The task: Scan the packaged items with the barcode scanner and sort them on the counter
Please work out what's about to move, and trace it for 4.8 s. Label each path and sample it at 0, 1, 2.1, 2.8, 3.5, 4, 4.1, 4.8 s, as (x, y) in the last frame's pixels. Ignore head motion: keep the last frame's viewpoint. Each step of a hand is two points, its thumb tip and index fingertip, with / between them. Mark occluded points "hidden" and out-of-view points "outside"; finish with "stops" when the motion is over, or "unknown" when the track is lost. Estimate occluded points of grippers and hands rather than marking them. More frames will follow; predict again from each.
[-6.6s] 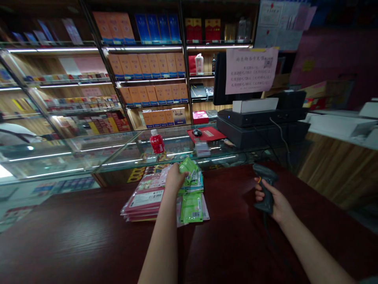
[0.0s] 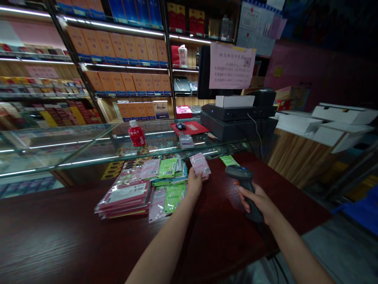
black barcode scanner: (246, 187) (250, 185) (262, 172) (265, 171) (265, 173) (263, 176) stops
pink packet: (200, 165) (200, 165) (215, 164) (216, 162) (222, 163) stops
green packet: (174, 198) (174, 198) (174, 198) (174, 198) (174, 198) (179, 200) (178, 202) (190, 185)
left hand: (203, 170)/(200, 168) (203, 171)/(200, 170) (213, 169)/(212, 168) (230, 173)/(227, 167) (226, 175)/(225, 166) (179, 200)/(171, 194) (178, 203)/(168, 199) (190, 186)/(183, 181)
right hand: (238, 187)/(236, 184) (243, 184)/(240, 183) (259, 166)/(255, 168) (262, 166)/(258, 167) (261, 167)/(257, 168) (258, 172)/(255, 172) stops

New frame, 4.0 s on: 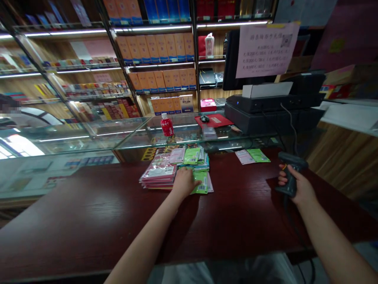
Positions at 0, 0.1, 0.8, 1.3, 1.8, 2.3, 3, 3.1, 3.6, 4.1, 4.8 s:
black barcode scanner: (291, 171) (290, 172) (289, 171) (278, 171) (268, 177) (271, 175) (293, 164) (295, 164) (296, 164) (299, 163) (294, 164)
green packet: (200, 181) (199, 183) (211, 169) (224, 155) (222, 155) (222, 154) (241, 156) (246, 154) (257, 150) stops
left hand: (200, 182)/(193, 176) (199, 184)/(191, 180) (211, 171)/(204, 166) (224, 160)/(219, 159) (224, 160)/(218, 159) (223, 160)/(218, 159) (238, 159)/(234, 159) (242, 159)/(239, 157) (254, 153)/(251, 153) (260, 164)/(264, 161) (255, 160)/(258, 152)
right hand: (285, 166)/(281, 166) (284, 167)/(281, 167) (284, 166)/(279, 166) (274, 168)/(267, 167) (262, 176)/(258, 176) (266, 174)/(261, 174) (288, 161)/(284, 159) (289, 161)/(285, 159) (292, 159)/(289, 158) (293, 159)/(290, 157) (288, 160)/(284, 158)

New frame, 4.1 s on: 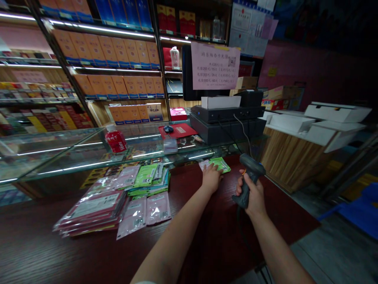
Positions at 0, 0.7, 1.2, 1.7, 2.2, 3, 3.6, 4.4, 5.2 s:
black barcode scanner: (250, 177) (246, 179) (231, 189) (231, 191) (231, 189) (221, 197) (225, 193) (239, 184) (239, 182)
pink packet: (158, 208) (158, 208) (158, 208) (168, 211) (179, 201) (184, 172) (185, 173) (193, 171) (207, 166)
left hand: (222, 178)/(226, 174) (217, 174)/(220, 166) (176, 201)/(181, 190) (169, 221)/(162, 205) (176, 211)/(176, 186) (185, 182)/(175, 163) (186, 181)/(175, 164) (195, 175)/(190, 179) (209, 175)/(204, 169)
right hand: (244, 174)/(242, 171) (240, 175)/(238, 173) (226, 190)/(222, 185) (226, 191)/(223, 186) (226, 190)/(222, 185) (215, 196)/(213, 195) (219, 192)/(217, 192) (234, 179)/(231, 179) (234, 178)/(231, 178)

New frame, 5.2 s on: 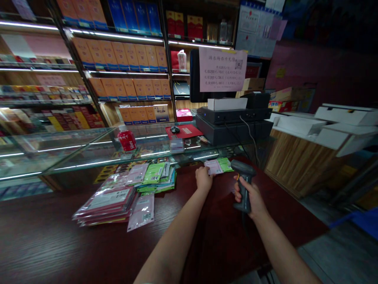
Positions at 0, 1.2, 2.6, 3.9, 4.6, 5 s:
pink packet: (142, 211) (147, 205) (193, 177) (195, 171) (211, 166) (212, 166)
left hand: (214, 175)/(209, 169) (156, 214)/(154, 209) (190, 186)/(187, 177) (192, 176)/(187, 175) (210, 169)/(205, 168) (213, 174)/(210, 166)
right hand: (239, 178)/(236, 178) (233, 185)/(233, 184) (234, 184)/(232, 182) (235, 181)/(233, 181) (242, 177)/(240, 178) (242, 175)/(240, 177)

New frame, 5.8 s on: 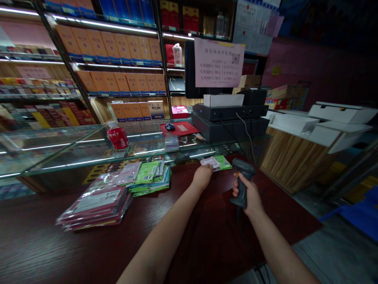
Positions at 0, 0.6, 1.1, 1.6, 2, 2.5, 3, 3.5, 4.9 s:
black barcode scanner: (243, 181) (247, 180) (247, 179) (247, 179) (241, 183) (220, 179) (219, 184) (223, 186) (228, 193)
pink packet: (210, 163) (220, 162) stops
green packet: (147, 172) (147, 172) (147, 172) (147, 172) (147, 172) (149, 173) (159, 169) (183, 168) (191, 167)
left hand: (212, 171)/(213, 171) (224, 171)/(226, 173) (219, 169)/(221, 167) (212, 172)/(210, 168) (194, 177)/(194, 168) (151, 176)/(145, 171) (158, 180)/(151, 166) (181, 174)/(179, 169) (191, 173)/(188, 171)
right hand: (239, 174)/(237, 176) (243, 173)/(240, 175) (243, 172)/(241, 175) (242, 173)/(240, 175) (235, 178)/(234, 177) (211, 177)/(213, 175) (212, 183)/(213, 179) (214, 182)/(217, 180) (220, 191)/(220, 189)

